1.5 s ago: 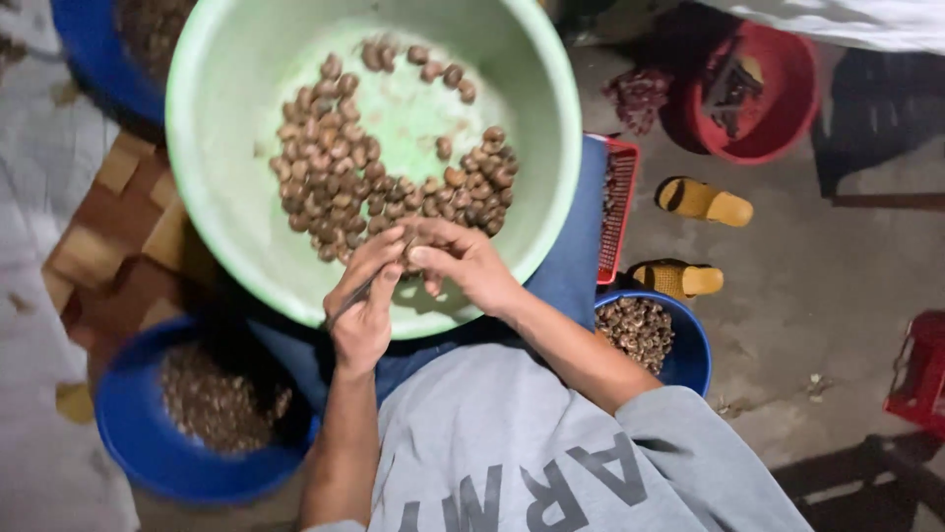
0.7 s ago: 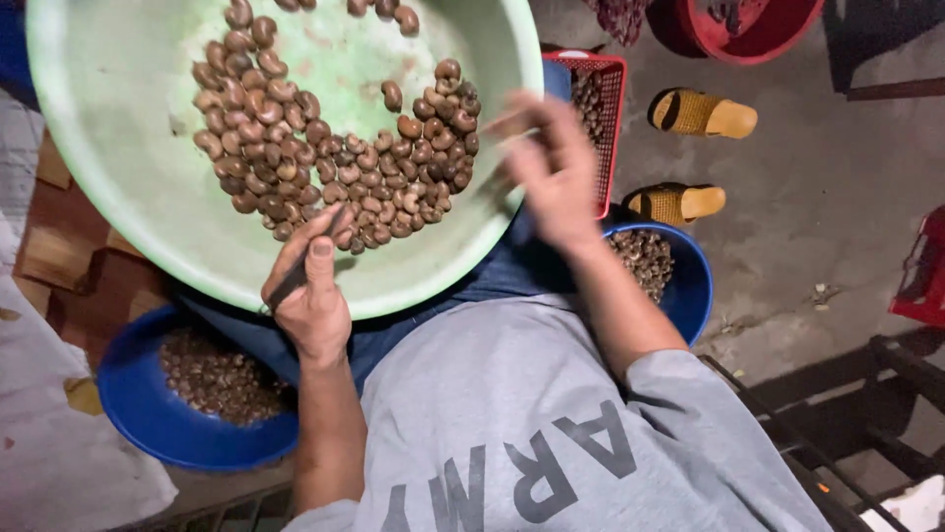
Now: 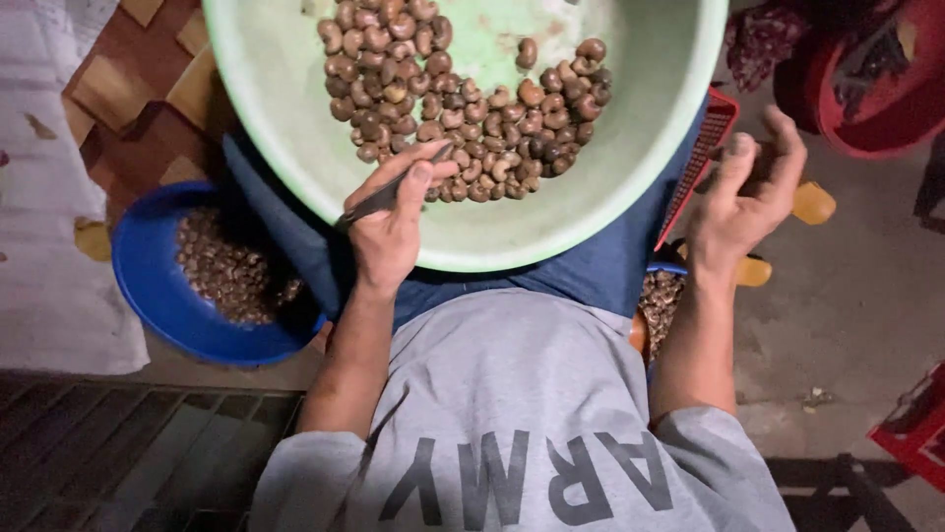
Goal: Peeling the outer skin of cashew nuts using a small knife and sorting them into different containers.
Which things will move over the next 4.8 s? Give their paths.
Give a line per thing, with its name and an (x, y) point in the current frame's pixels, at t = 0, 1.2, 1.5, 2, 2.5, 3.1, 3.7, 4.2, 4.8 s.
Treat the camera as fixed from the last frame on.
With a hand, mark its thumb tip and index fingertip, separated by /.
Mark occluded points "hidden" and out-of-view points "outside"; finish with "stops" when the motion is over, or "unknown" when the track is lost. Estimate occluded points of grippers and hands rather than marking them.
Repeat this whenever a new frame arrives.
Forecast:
small dark knife: (387, 192) (366, 197) (362, 207) (370, 204) (381, 196) (392, 205) (384, 206) (379, 206) (378, 201)
brown cashew nut: hidden (453, 150) (433, 157) (452, 156) (453, 162) (478, 152) (465, 162) (456, 168) (451, 169)
left hand: (426, 172)/(435, 148) (393, 166)/(402, 137) (405, 176)/(415, 156) (429, 174)/(436, 157) (423, 170)/(436, 151) (450, 184)/(461, 163) (431, 184)/(444, 162) (424, 184)/(437, 166) (422, 176)/(433, 159)
right hand: (743, 139)/(767, 111) (455, 161)/(454, 141) (453, 159)/(443, 126) (455, 174)/(452, 139) (458, 181)/(457, 138) (493, 167)/(476, 128) (468, 183)/(467, 137) (463, 187)/(462, 143) (452, 186)/(457, 145)

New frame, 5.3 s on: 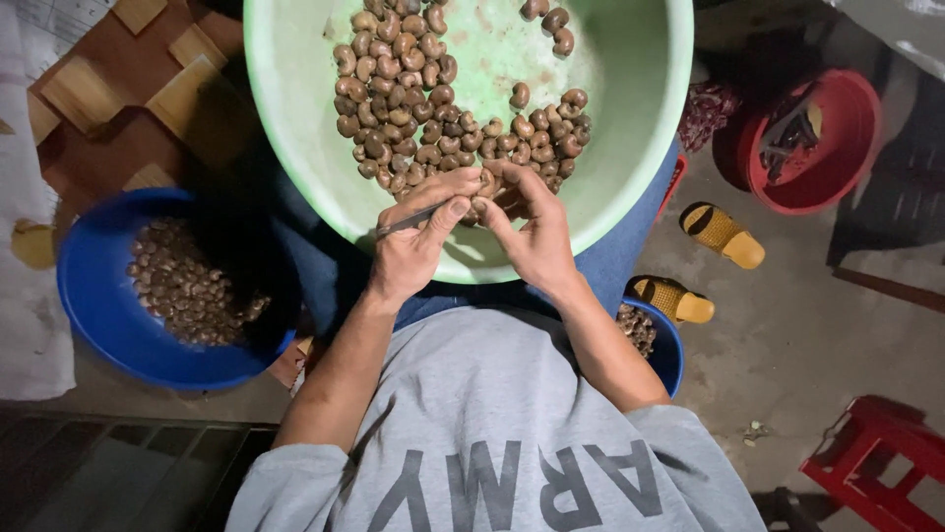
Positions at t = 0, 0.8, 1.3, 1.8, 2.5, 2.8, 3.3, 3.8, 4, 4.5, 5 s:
brown cashew nut: (518, 96) (518, 96) (518, 96) (518, 96) (518, 96) (517, 93) (516, 88) (479, 175) stops
left hand: (463, 196)/(474, 181) (471, 200)/(477, 181) (468, 200)/(478, 182) (459, 187)/(471, 172) (454, 185)/(462, 166) (450, 193)/(458, 173) (437, 193)/(445, 170) (447, 190)/(464, 167) (449, 191)/(461, 171) (452, 202)/(469, 182) (452, 203)/(462, 183)
right hand: (479, 201)/(489, 165) (501, 192)/(487, 166) (500, 193)/(483, 170) (710, 181)/(705, 176) (668, 146)/(684, 114) (540, 95)/(539, 65) (504, 100)/(518, 84) (498, 182)/(476, 150) stops

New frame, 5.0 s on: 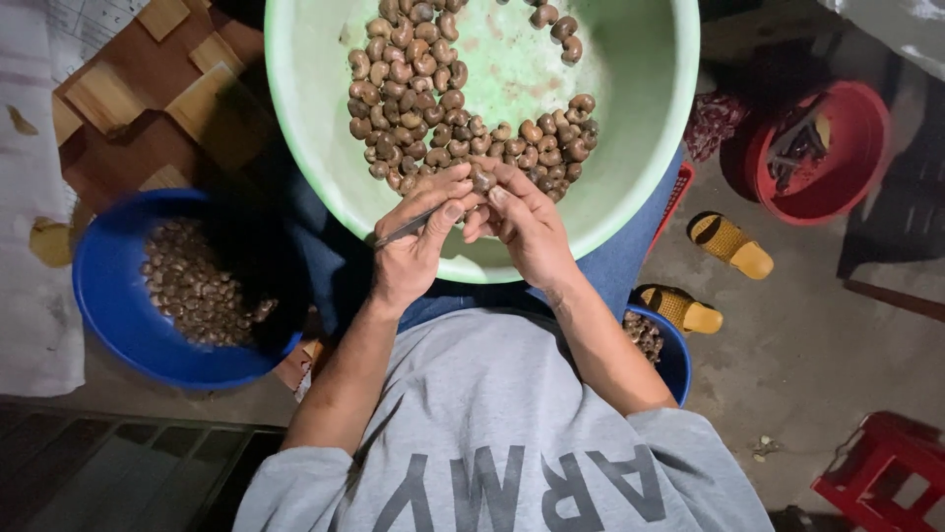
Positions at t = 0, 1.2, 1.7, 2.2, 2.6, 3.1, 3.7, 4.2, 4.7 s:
small dark knife: (416, 223) (414, 220) (417, 222) (419, 220) (425, 227) (416, 220) (422, 214) (434, 210) (420, 208)
brown cashew nut: (483, 180) (482, 181) (491, 178) (493, 179) (488, 183) (487, 188) (741, 169) hidden hidden
left hand: (455, 203)/(465, 184) (454, 197)/(469, 179) (456, 200)/(476, 185) (459, 201)/(475, 183) (473, 209)/(483, 192) (464, 199)/(474, 182) (463, 197)/(470, 181) (469, 193)/(477, 178) (457, 193)/(468, 174)
right hand: (499, 191)/(478, 158) (500, 188)/(486, 162) (497, 195)/(505, 152) (493, 198)/(506, 152) (489, 199)/(502, 153) (490, 202)/(501, 153) (730, 175)/(746, 156) (684, 224)/(697, 214) (600, 130)/(601, 114)

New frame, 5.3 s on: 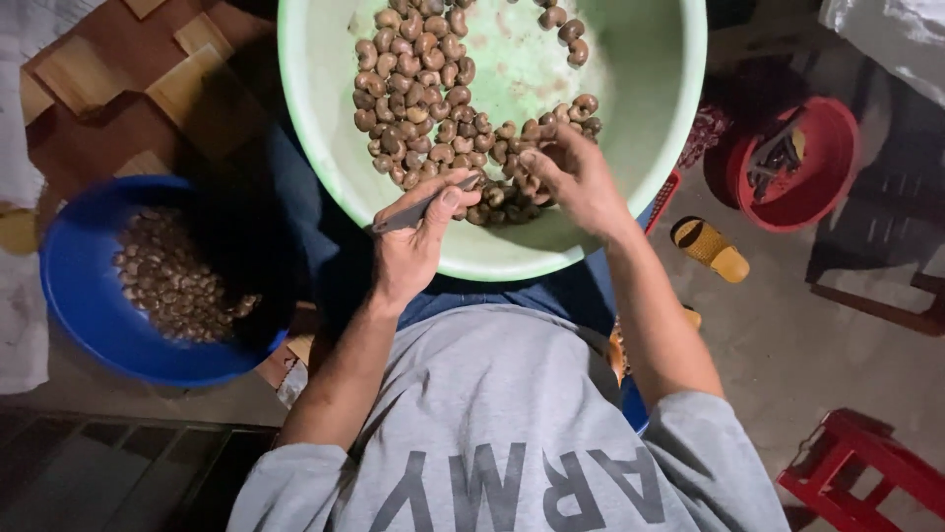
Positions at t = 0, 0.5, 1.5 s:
brown cashew nut: (529, 151) (499, 178) (503, 185)
left hand: (450, 190)/(466, 171) (473, 198)/(486, 177) (477, 201)/(488, 181)
right hand: (525, 155)/(526, 135) (505, 196)/(497, 155) (504, 202)/(506, 174)

